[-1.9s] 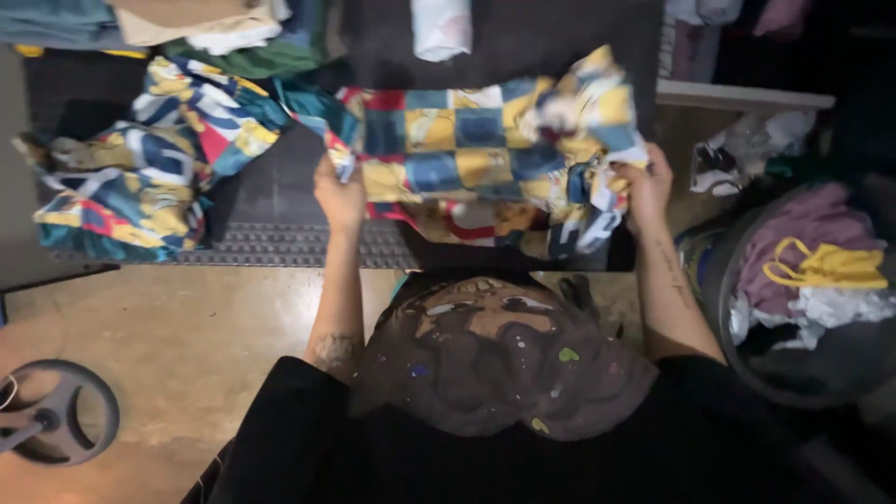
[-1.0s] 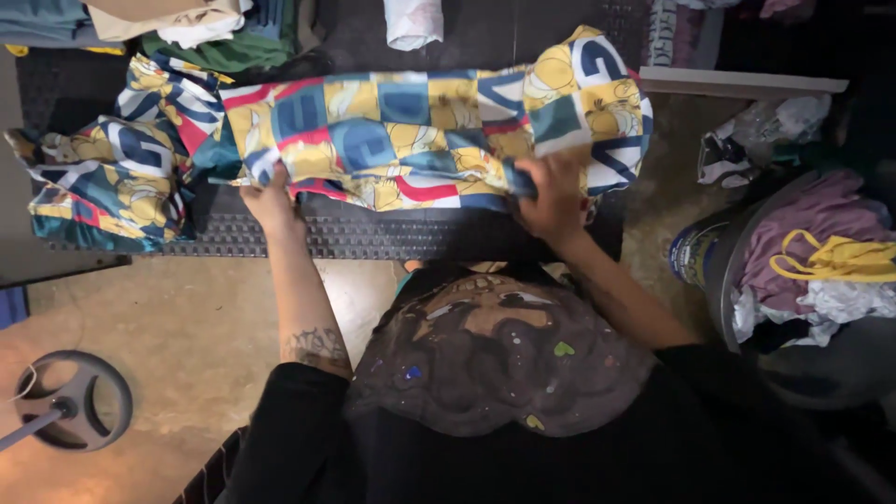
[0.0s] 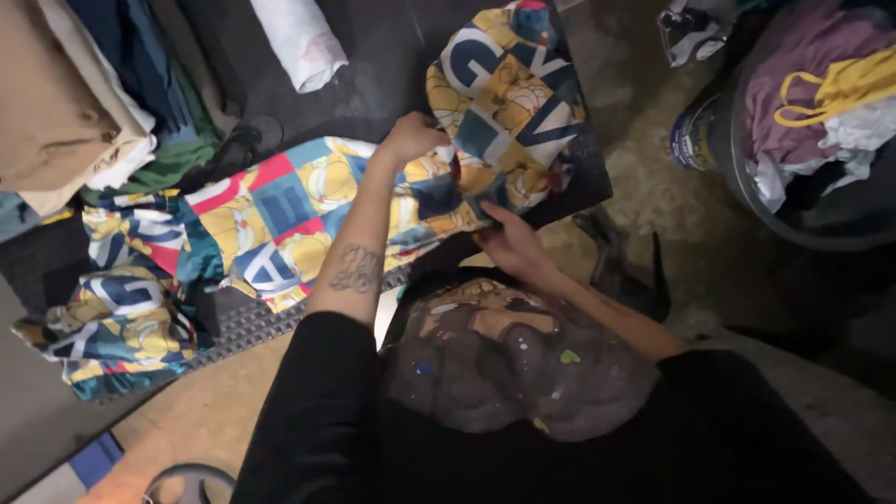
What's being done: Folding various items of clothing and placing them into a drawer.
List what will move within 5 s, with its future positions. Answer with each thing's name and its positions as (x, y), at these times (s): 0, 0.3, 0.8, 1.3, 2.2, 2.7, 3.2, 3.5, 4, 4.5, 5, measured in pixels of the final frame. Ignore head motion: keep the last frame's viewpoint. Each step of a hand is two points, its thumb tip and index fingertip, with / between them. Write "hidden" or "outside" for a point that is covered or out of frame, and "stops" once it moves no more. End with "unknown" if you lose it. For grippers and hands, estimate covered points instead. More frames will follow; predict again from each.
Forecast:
colorful cartoon-print pajama pants: (420, 189) (402, 117) outside outside outside outside outside (388, 5) (393, 51) (380, 75) (380, 81)
left hand: (445, 143)/(434, 136) (388, 51)/(395, 35) outside outside outside outside (321, 92)/(324, 87) (360, 138)/(353, 144) (363, 175)/(359, 184) (370, 197)/(332, 184) (431, 190)/(411, 151)
right hand: (487, 204)/(481, 205) (507, 95)/(495, 86) unknown

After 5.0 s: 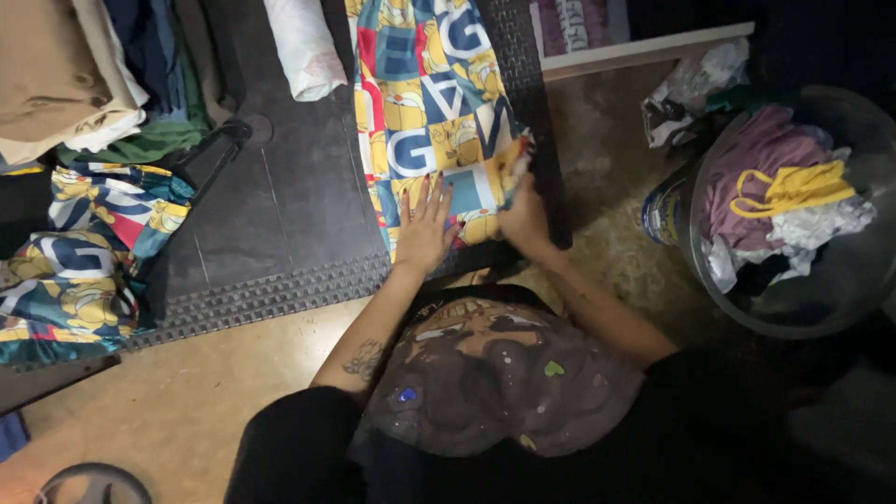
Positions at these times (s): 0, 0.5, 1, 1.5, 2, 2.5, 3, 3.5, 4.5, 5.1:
colorful cartoon-print pajama pants: (434, 119) (419, 116) (421, 117) (418, 116) (427, 102) (417, 93) (413, 105) (415, 109) (393, 142) (387, 182)
left hand: (461, 226)/(450, 187) (449, 214)/(458, 184) (459, 203)/(457, 171) (462, 252)/(463, 210) (459, 194)/(453, 185) (444, 195)/(449, 174) (451, 190)/(438, 173) (452, 185)/(444, 183) (429, 200)/(427, 188) (420, 185)/(417, 183)
right hand: (499, 208)/(517, 183) (461, 245)/(453, 212) (470, 257)/(486, 210) (480, 228)/(467, 212) (485, 195)/(475, 188) (481, 172)/(468, 168) (467, 183)/(463, 172) (466, 197)/(463, 182) (448, 190)/(437, 174) (433, 182)/(449, 172)

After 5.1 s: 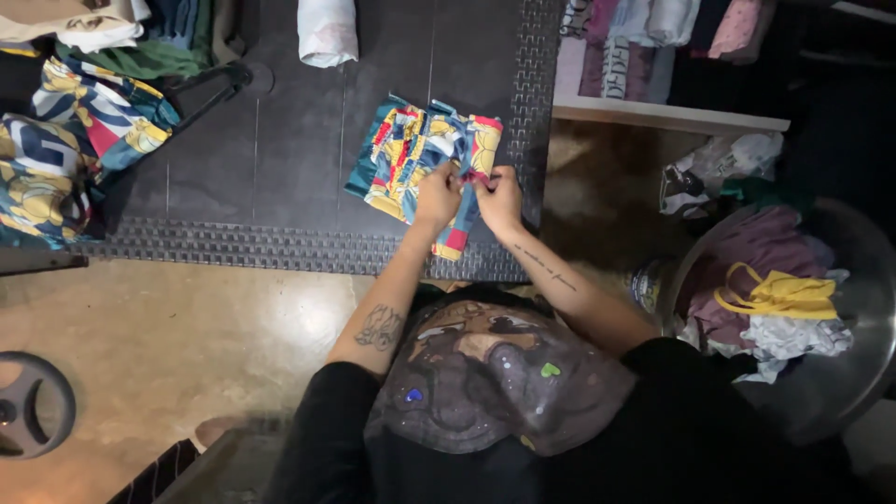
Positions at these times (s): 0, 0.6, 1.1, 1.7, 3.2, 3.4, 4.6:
colorful cartoon-print pajama pants: (427, 165) (458, 167) (486, 138) (474, 136) (643, 93) (663, 137) (697, 75)
rolled white pastel garment: (326, 28) (326, 28) (326, 28) (326, 28) (653, 40) (682, 102) (733, 85)
left hand: (458, 178)/(456, 175) (477, 133)/(462, 140) (502, 117)/(476, 116) (461, 77)/(448, 87) (592, 60)/(607, 83) (612, 104)/(629, 121) (633, 134)/(616, 46)
right hand: (472, 179)/(489, 173) (464, 186)/(480, 161) (472, 170)/(505, 117) (464, 135)/(497, 122) (625, 104)/(640, 73) (645, 145)/(656, 117) (687, 91)/(673, 86)

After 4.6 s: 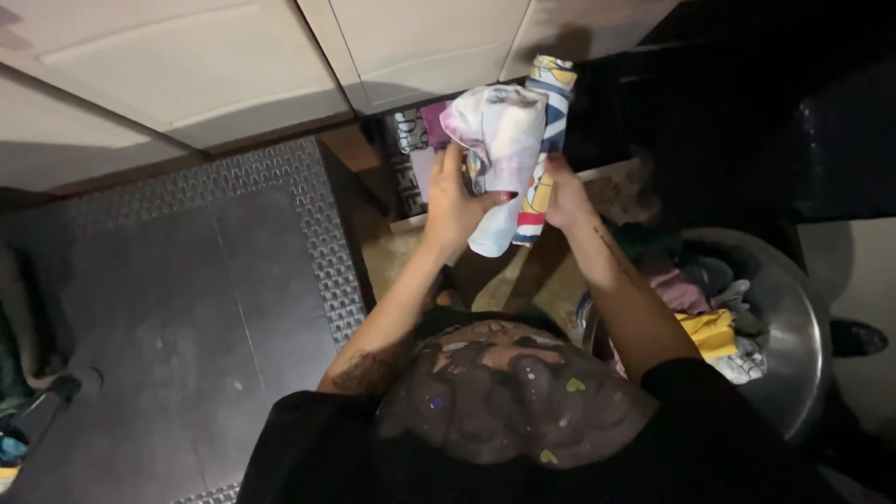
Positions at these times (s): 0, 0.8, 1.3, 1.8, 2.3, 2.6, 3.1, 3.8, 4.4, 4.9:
colorful cartoon-print pajama pants: (546, 147) (538, 179) (450, 181) (432, 90) (423, 80) (417, 91) (419, 80) (462, 135) stops
rolled white pastel garment: (498, 161) (500, 176) (419, 183) (397, 84) (380, 79) (379, 84) (376, 104) (502, 157) (485, 201) (521, 172)
left hand: (508, 201)/(470, 141) (512, 182)/(467, 156) (418, 147)/(394, 138) (385, 33)/(365, 32) (373, 18)/(350, 15) (372, 21)/(348, 19) (380, 31)/(362, 21) (482, 118)/(472, 95) (478, 175)/(476, 163) (461, 177)/(457, 174)
right hand: (546, 159)/(536, 158) (516, 184)/(509, 185) (438, 132)/(440, 129) (404, 22)/(413, 10) outside (397, 7)/outside (416, 35)/(418, 27) (482, 131)/(481, 99) (484, 190)/(490, 183) (458, 169)/(471, 143)

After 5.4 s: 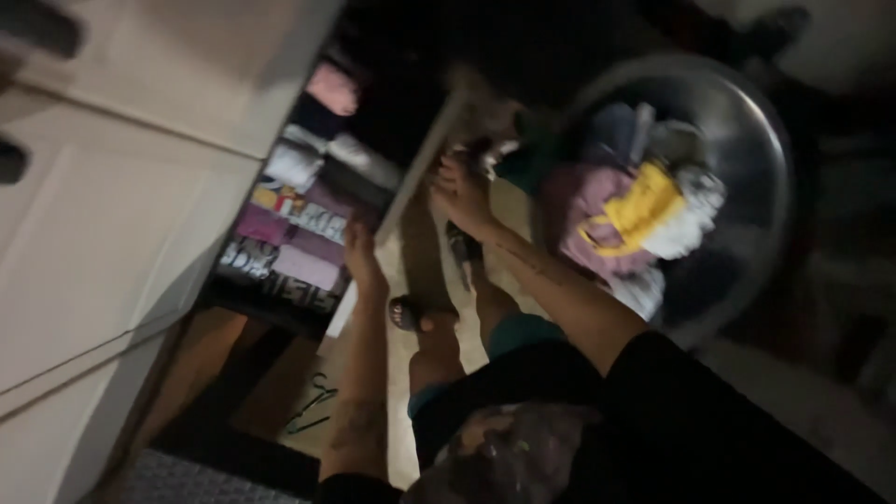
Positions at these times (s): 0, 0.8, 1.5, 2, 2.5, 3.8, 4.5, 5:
yellow strappy top: (640, 207) (739, 151) (656, 176) outside outside outside outside outside
left hand: (360, 223)/(359, 214) (678, 185)/(673, 184) (603, 182)/(579, 174) outside/(387, 503) outside outside outside outside
right hand: (434, 188)/(443, 157) (729, 162)/(749, 149) (670, 161)/(636, 154) (412, 465)/(384, 450) outside outside outside outside

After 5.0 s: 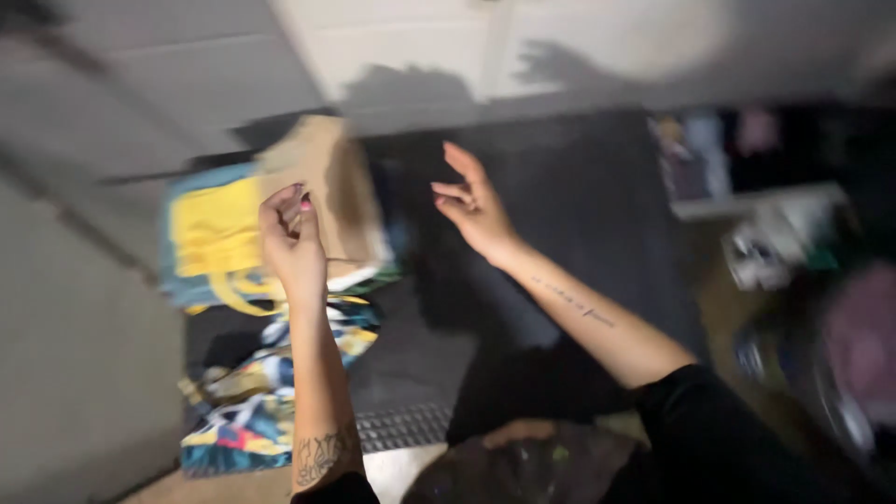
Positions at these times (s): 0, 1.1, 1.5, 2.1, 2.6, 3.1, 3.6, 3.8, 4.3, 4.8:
white garment with line print: outside outside outside outside outside (766, 286) (599, 298) (547, 321) (551, 323) (602, 268)
left hand: (312, 204)/(297, 193) (862, 355)/(858, 352) outside outside outside (798, 303)/(821, 293) (579, 352)/(562, 334) (516, 354)/(492, 351) (543, 349)/(521, 335) (630, 316)/(607, 293)
right hand: (442, 204)/(453, 149) outside outside outside outside (894, 358)/(856, 329) (719, 341)/(686, 322) (663, 348)/(654, 313) (628, 383)/(612, 368) (710, 306)/(650, 290)

